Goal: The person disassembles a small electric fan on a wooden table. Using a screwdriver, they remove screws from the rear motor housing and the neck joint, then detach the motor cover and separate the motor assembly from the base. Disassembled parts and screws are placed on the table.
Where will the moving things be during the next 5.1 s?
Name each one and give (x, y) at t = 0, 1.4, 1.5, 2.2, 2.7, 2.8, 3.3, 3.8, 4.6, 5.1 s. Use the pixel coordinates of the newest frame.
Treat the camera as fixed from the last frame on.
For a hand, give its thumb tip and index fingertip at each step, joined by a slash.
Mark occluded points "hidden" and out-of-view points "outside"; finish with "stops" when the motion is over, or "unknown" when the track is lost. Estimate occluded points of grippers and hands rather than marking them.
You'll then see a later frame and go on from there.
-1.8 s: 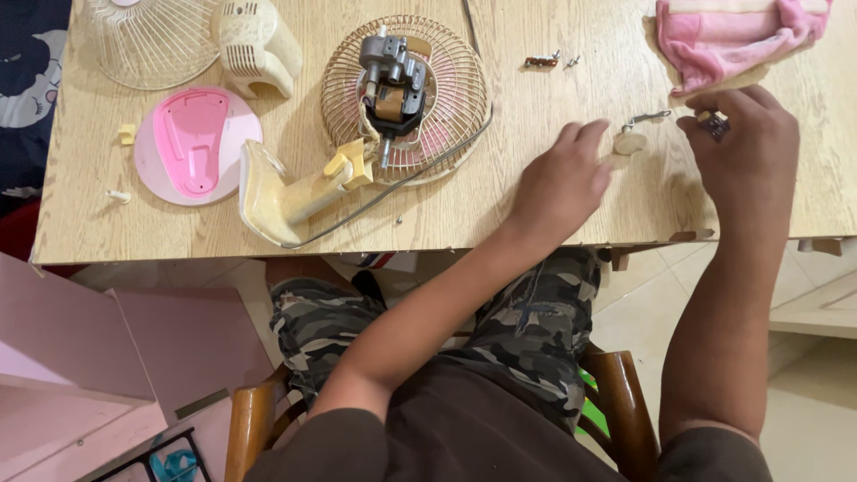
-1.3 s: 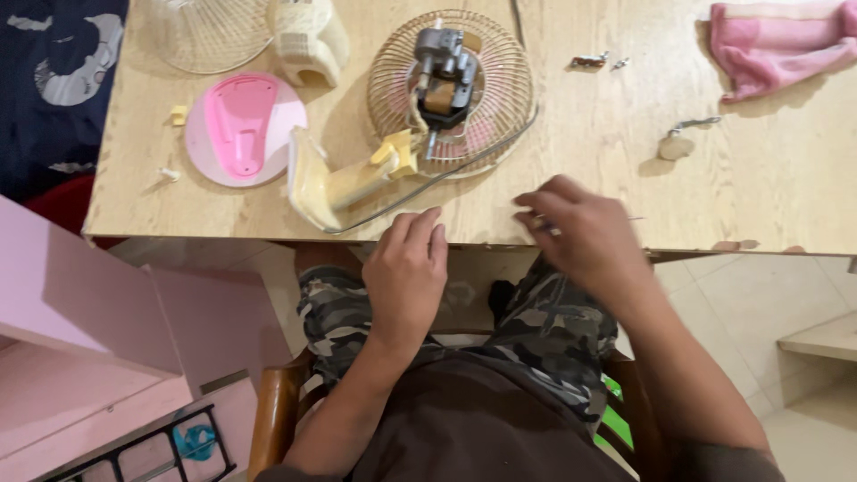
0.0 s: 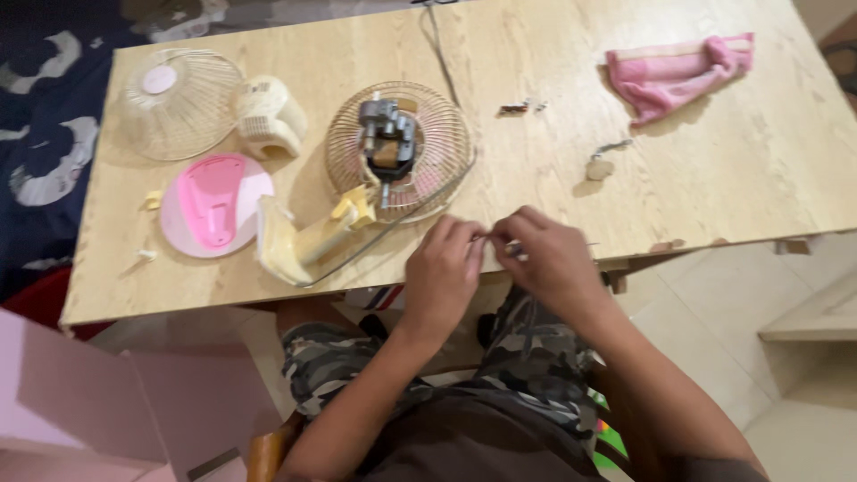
purple-handled screwdriver: (533, 253) (637, 206) (635, 206) (584, 200) (459, 182) (452, 184) (449, 168) (475, 58) (464, 68) (477, 75)
fan motor with rear grille and pink blades: (396, 147) (396, 147) (396, 147) (396, 147) (396, 147) (396, 147) (396, 147) (396, 147) (395, 129) (379, 116)
cream fan stand with base: (301, 241) (301, 241) (301, 241) (301, 241) (307, 231) (310, 229) (294, 225) (294, 236) (303, 244) (302, 268)
small metal screw: (481, 237) (590, 188) stops
left hand: (482, 243)/(479, 235) (583, 209)/(587, 182) (579, 213)/(584, 182) (434, 252)/(443, 231) (370, 233)/(343, 188) (368, 232)/(345, 184) (348, 218)/(328, 169) (389, 194)/(339, 143) (417, 124)/(373, 114) (402, 158)/(352, 143)
right hand: (494, 246)/(498, 237) (599, 192)/(603, 185) (603, 193)/(605, 184) (560, 192)/(556, 184) (438, 185)/(430, 175) (429, 187)/(423, 177) (432, 173)/(422, 159) (475, 37)/(476, 45) (499, 19)/(481, 21) (507, 38)/(503, 25)

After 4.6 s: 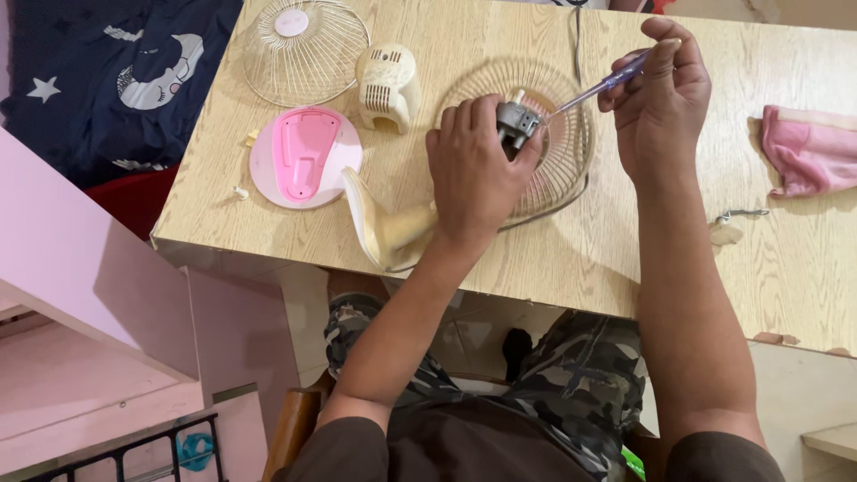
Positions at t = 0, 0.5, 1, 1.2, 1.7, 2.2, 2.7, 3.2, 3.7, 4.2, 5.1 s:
purple-handled screwdriver: (609, 82) (634, 96) (622, 113) (626, 110) (622, 120) (615, 180) (632, 215) (616, 224) (596, 235) (588, 231) (587, 236)
fan motor with rear grille and pink blades: (520, 131) (520, 117) (524, 109) (532, 107) (528, 124) (546, 122) (564, 147) (552, 155) stops
cream fan stand with base: (388, 225) (384, 250) (392, 258) (398, 246) (396, 236) (393, 235) (400, 247) stops
left hand: (545, 132)/(500, 109) (525, 168)/(477, 138) (524, 176)/(481, 153) (533, 171)/(490, 148) (531, 197)/(497, 173) (532, 192)/(497, 151) (556, 228)/(526, 179) (541, 215)/(517, 177) (535, 251)/(522, 213) (571, 276)/(580, 227) (582, 265)/(597, 224)
right hand: (674, 38)/(648, 35) (693, 67)/(684, 48) (670, 108)/(683, 69) (684, 98)/(692, 64) (668, 112)/(681, 76) (640, 174)/(675, 157) (660, 215)/(698, 211) (632, 217)/(671, 220) (614, 239)/(624, 234) (607, 242)/(617, 235) (605, 244)/(617, 236)

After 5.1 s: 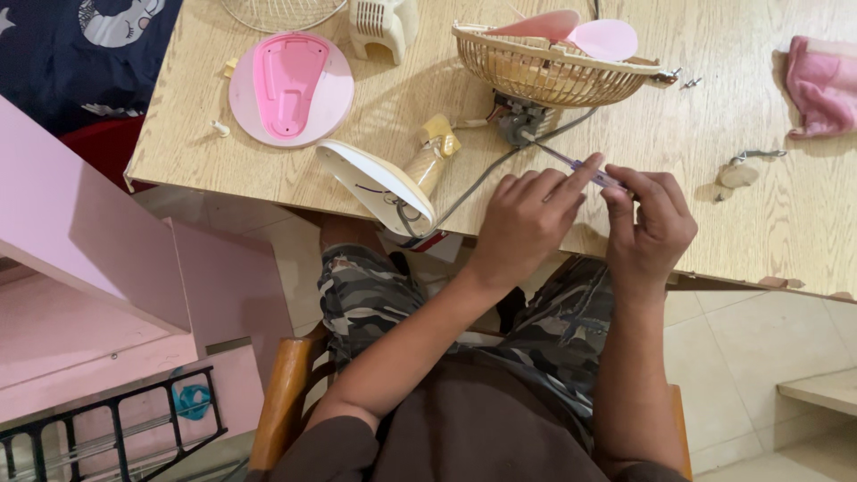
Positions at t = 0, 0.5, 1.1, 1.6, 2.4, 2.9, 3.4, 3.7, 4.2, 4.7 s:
purple-handled screwdriver: (587, 170) (585, 174) (576, 174) (570, 172) (574, 165) (573, 169) (570, 167) (566, 174) (564, 172) (577, 178)
left hand: (580, 202)/(598, 153) (596, 196)/(608, 154) (594, 198)/(600, 164) (562, 187)/(559, 149) (534, 195)/(530, 156) (529, 195)/(518, 156) (513, 161)/(500, 108) (514, 156)/(503, 109) (515, 148)/(501, 109) (532, 151)/(516, 122)
right hand: (605, 180)/(618, 171) (611, 191)/(630, 192) (598, 194)/(619, 188) (597, 187)/(619, 188) (609, 165)/(608, 162) (579, 173)/(585, 168) (577, 170)/(582, 167) (572, 181)/(577, 174) (572, 177)/(575, 172) (583, 177)/(586, 174)

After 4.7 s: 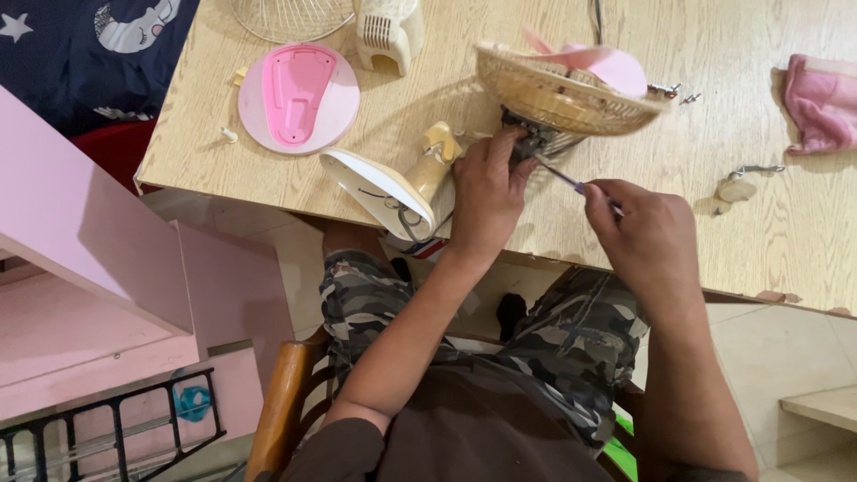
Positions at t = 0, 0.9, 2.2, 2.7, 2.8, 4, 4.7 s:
left hand: (535, 161)/(520, 132) (508, 160)/(505, 137) (571, 218)/(583, 175) (586, 206)/(582, 187) (586, 208)/(583, 186) (584, 206)/(586, 172) (584, 208)/(589, 174)
right hand: (586, 188)/(589, 184) (593, 198)/(595, 186) (600, 208)/(609, 198) (602, 213)/(627, 211) (600, 217)/(625, 216) (621, 216)/(637, 204) (617, 217)/(630, 214)

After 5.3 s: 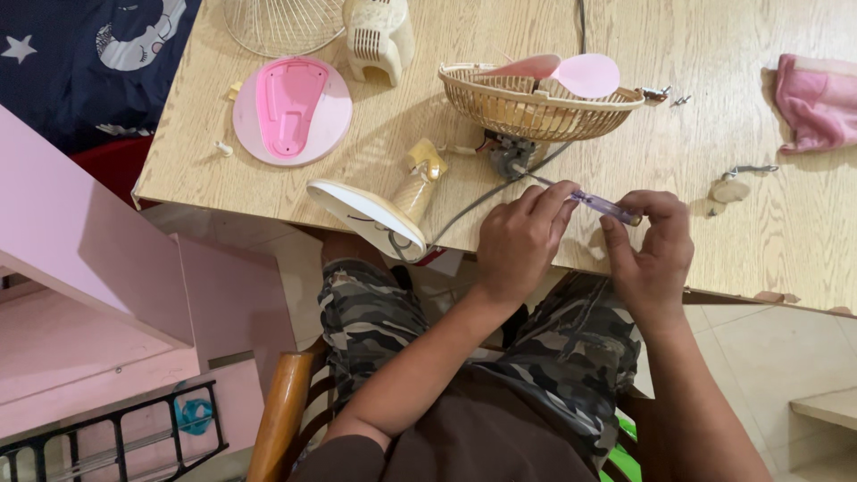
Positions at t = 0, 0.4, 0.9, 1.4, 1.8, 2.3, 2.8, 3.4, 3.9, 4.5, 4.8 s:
purple-handled screwdriver: (578, 195) (574, 196) (580, 199) (578, 199) (596, 200) (577, 207) hidden hidden (589, 209) stops
small metal screw: hidden hidden hidden hidden (523, 168) hidden hidden (527, 177) (624, 162) (626, 143) (626, 140)
left hand: (574, 209)/(572, 182) (574, 207)/(570, 180) (574, 213)/(577, 180) (571, 215)/(578, 180) (574, 214)/(575, 183) (571, 216)/(567, 202) (508, 184)/(490, 149) (505, 186)/(496, 148) (592, 207)/(605, 162) (613, 187)/(616, 147) (613, 178)/(613, 142)
right hand: (606, 220)/(630, 205) (599, 222)/(618, 203) (604, 222)/(617, 210) (603, 218)/(607, 211) (631, 208)/(630, 204) (605, 218)/(604, 201) (535, 181)/(548, 166) (531, 181)/(536, 173) (627, 163)/(635, 154) (634, 146)/(637, 134) (632, 148)/(637, 134)

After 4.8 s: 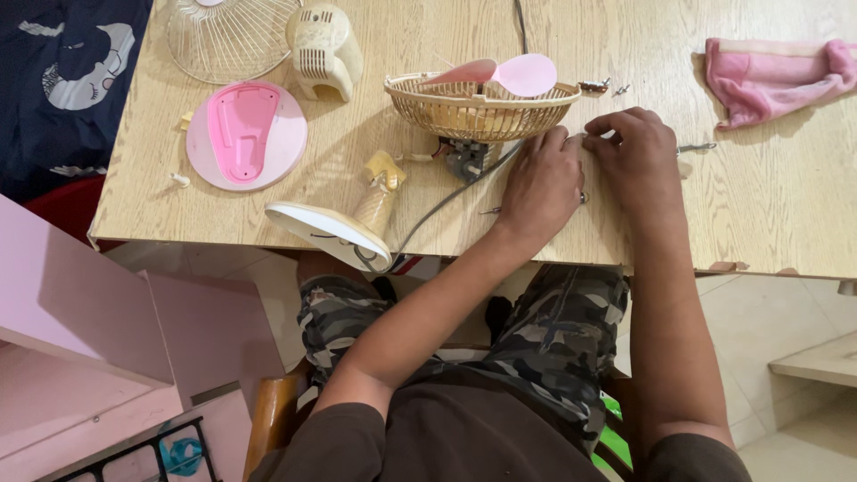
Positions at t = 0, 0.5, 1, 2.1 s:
purple-handled screwdriver: (549, 202) (549, 202) (549, 202) (532, 191)
left hand: (575, 173)/(571, 138) (542, 211)/(553, 187) (538, 230)/(542, 187) (528, 210)/(534, 162)
right hand: (590, 142)/(593, 128) (582, 156)/(580, 142) (573, 213)/(576, 193) (545, 204)/(554, 183)

